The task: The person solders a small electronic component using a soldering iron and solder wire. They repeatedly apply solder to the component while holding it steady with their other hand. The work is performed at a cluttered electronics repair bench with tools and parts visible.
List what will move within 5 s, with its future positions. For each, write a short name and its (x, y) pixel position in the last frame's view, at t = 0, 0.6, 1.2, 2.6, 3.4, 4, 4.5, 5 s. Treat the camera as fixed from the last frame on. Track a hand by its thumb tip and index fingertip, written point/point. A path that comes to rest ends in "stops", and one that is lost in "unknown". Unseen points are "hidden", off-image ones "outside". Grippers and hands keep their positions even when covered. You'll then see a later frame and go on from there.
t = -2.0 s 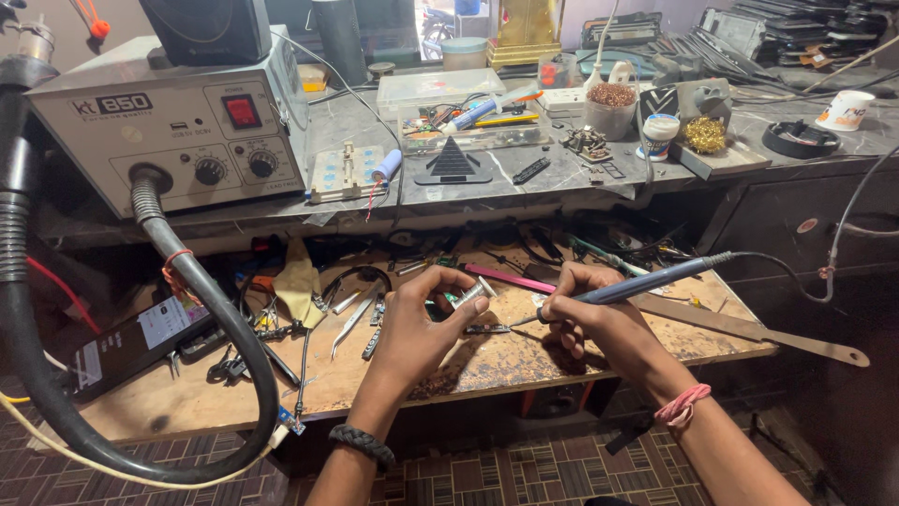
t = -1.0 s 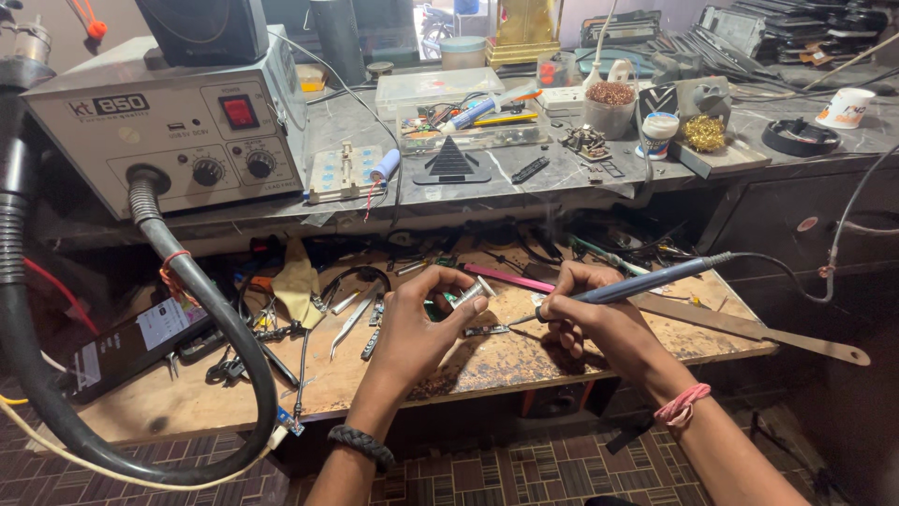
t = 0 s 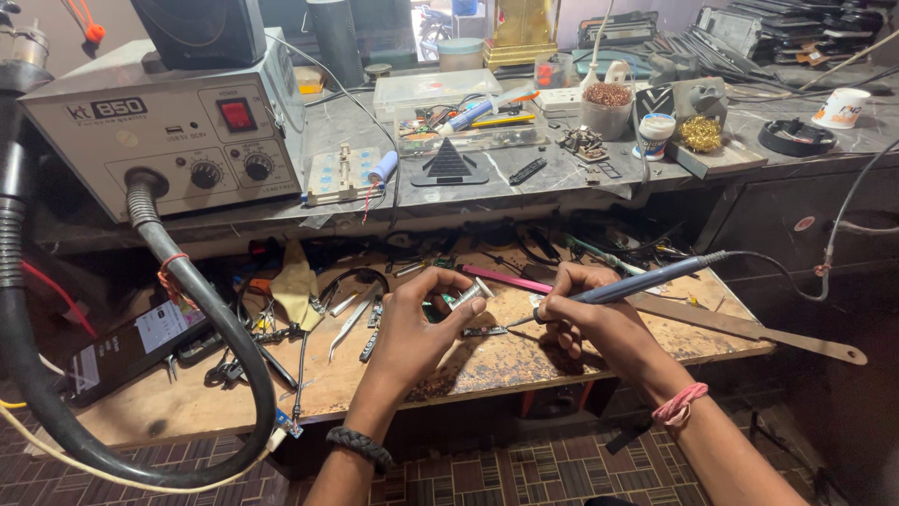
blue soldering iron: (629, 285) (631, 286) (631, 288) (631, 286) (632, 290) (633, 288) (608, 306) (619, 302)
solder wire spool: (468, 297) (451, 289) hidden hidden hidden (444, 298) (450, 283) (455, 281)
left hand: (482, 304)/(467, 293) (466, 294)/(448, 283) (500, 340)/(489, 331) (496, 337)/(489, 328) (487, 334)/(485, 327) (462, 297)/(446, 270) (455, 293)/(438, 268) (463, 292)/(456, 269)
right hand: (545, 301)/(557, 309) (549, 291)/(558, 297) (552, 292)/(559, 299) (551, 292)/(564, 306) (553, 294)/(562, 307) (553, 292)/(562, 305) (520, 295)/(508, 259) (543, 272)/(521, 271)

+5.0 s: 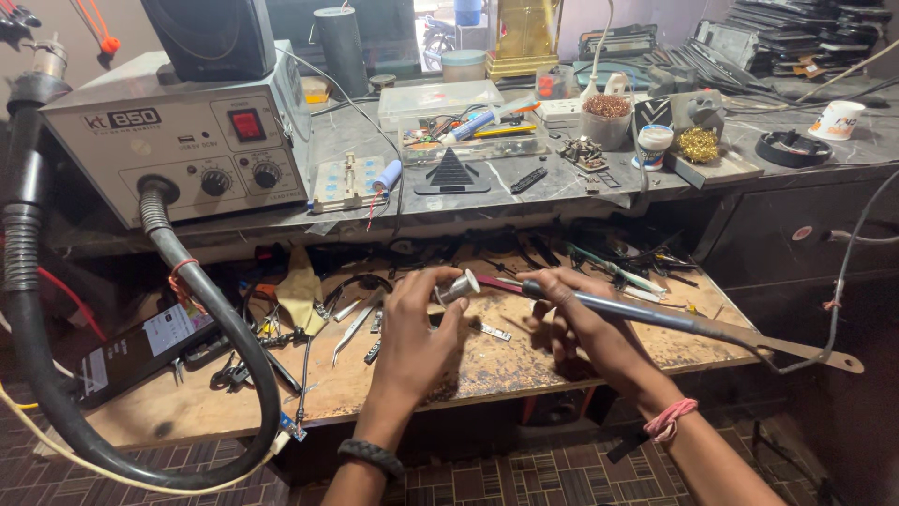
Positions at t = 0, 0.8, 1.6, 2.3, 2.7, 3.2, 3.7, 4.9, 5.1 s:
blue soldering iron: (618, 309) (613, 315) (609, 314) (629, 311) (629, 303) stops
solder wire spool: (457, 288) (476, 309) (445, 315) (468, 306) (472, 313) stops
left hand: (464, 298)/(458, 276) (485, 322)/(478, 297) (473, 300)/(481, 284) (470, 322)/(472, 300) (477, 328)/(475, 304) stops
right hand: (543, 279)/(521, 278) (521, 308)/(511, 284) (529, 305)/(514, 288) (549, 297)/(540, 291) (554, 297)/(553, 298) (551, 315)/(564, 317) stops

